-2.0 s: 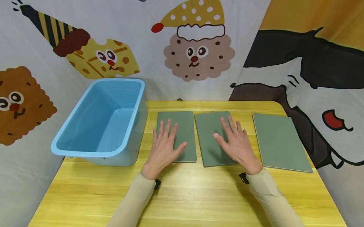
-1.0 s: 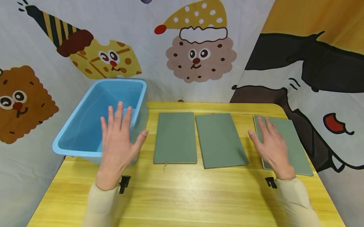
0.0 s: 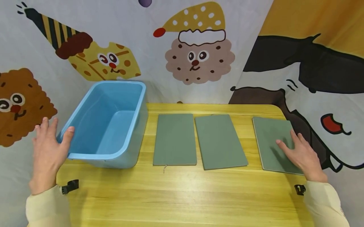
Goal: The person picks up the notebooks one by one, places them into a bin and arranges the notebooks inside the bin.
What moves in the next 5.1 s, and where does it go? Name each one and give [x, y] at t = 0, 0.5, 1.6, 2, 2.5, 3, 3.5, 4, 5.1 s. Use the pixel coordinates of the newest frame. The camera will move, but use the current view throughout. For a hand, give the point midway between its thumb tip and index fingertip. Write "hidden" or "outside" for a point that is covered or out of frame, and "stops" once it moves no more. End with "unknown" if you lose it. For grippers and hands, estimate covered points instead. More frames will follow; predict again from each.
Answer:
green notebook: [279, 144] [279, 145] [282, 141] [286, 134] [249, 126] [204, 128] [171, 119] [144, 115] [119, 113]
left hand: [62, 124] [67, 126] [72, 129] unknown
right hand: [289, 136] [287, 144] [308, 133] [315, 128] [275, 119] [229, 118] [197, 111] [172, 105] [141, 99]

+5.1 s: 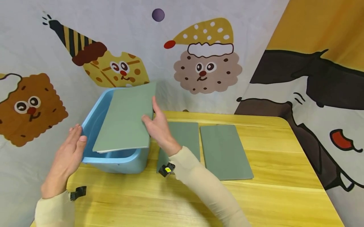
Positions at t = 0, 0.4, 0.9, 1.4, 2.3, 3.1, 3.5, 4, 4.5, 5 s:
green notebook: [127, 118] [125, 118] [119, 125] [115, 127] [128, 136] stops
right hand: [149, 105] [144, 104] [135, 110] [124, 114] [172, 119] [224, 140] [233, 147] [234, 145] [232, 143] [240, 139]

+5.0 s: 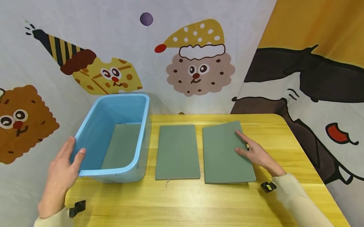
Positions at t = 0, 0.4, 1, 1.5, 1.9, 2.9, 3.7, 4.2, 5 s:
green notebook: [226, 153] [227, 152] [229, 146] [219, 140] [197, 136] [148, 131] [119, 133] [114, 134] [110, 133]
right hand: [237, 140] [239, 138] [246, 131] [238, 124] [219, 120] [170, 115] [137, 114] [125, 116] [119, 117]

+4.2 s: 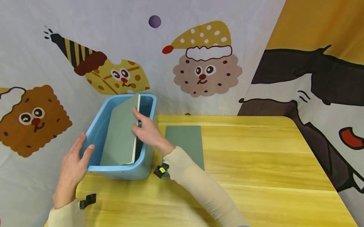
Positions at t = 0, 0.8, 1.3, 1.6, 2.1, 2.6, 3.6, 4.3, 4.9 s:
green notebook: [122, 132] [118, 131] [129, 143] stops
green notebook with ribbon bookmark: [186, 143] [186, 143] [186, 143] [186, 143] [186, 143] [186, 143] [183, 148] [208, 145] [210, 147]
right hand: [132, 115] [127, 116] [130, 109] [138, 115] [166, 131] [180, 149] [186, 170] [212, 164] [216, 145]

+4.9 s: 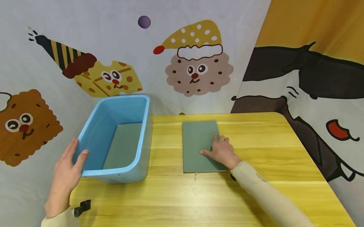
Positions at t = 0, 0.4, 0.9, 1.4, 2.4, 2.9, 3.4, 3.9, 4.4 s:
green notebook with ribbon bookmark: [202, 146] [201, 146] [202, 146] [202, 146] [202, 144] [204, 143] [197, 134] [179, 130] [158, 130]
right hand: [210, 143] [209, 142] [209, 140] [210, 138] [215, 134] [219, 130] [219, 121] [205, 114] [183, 111]

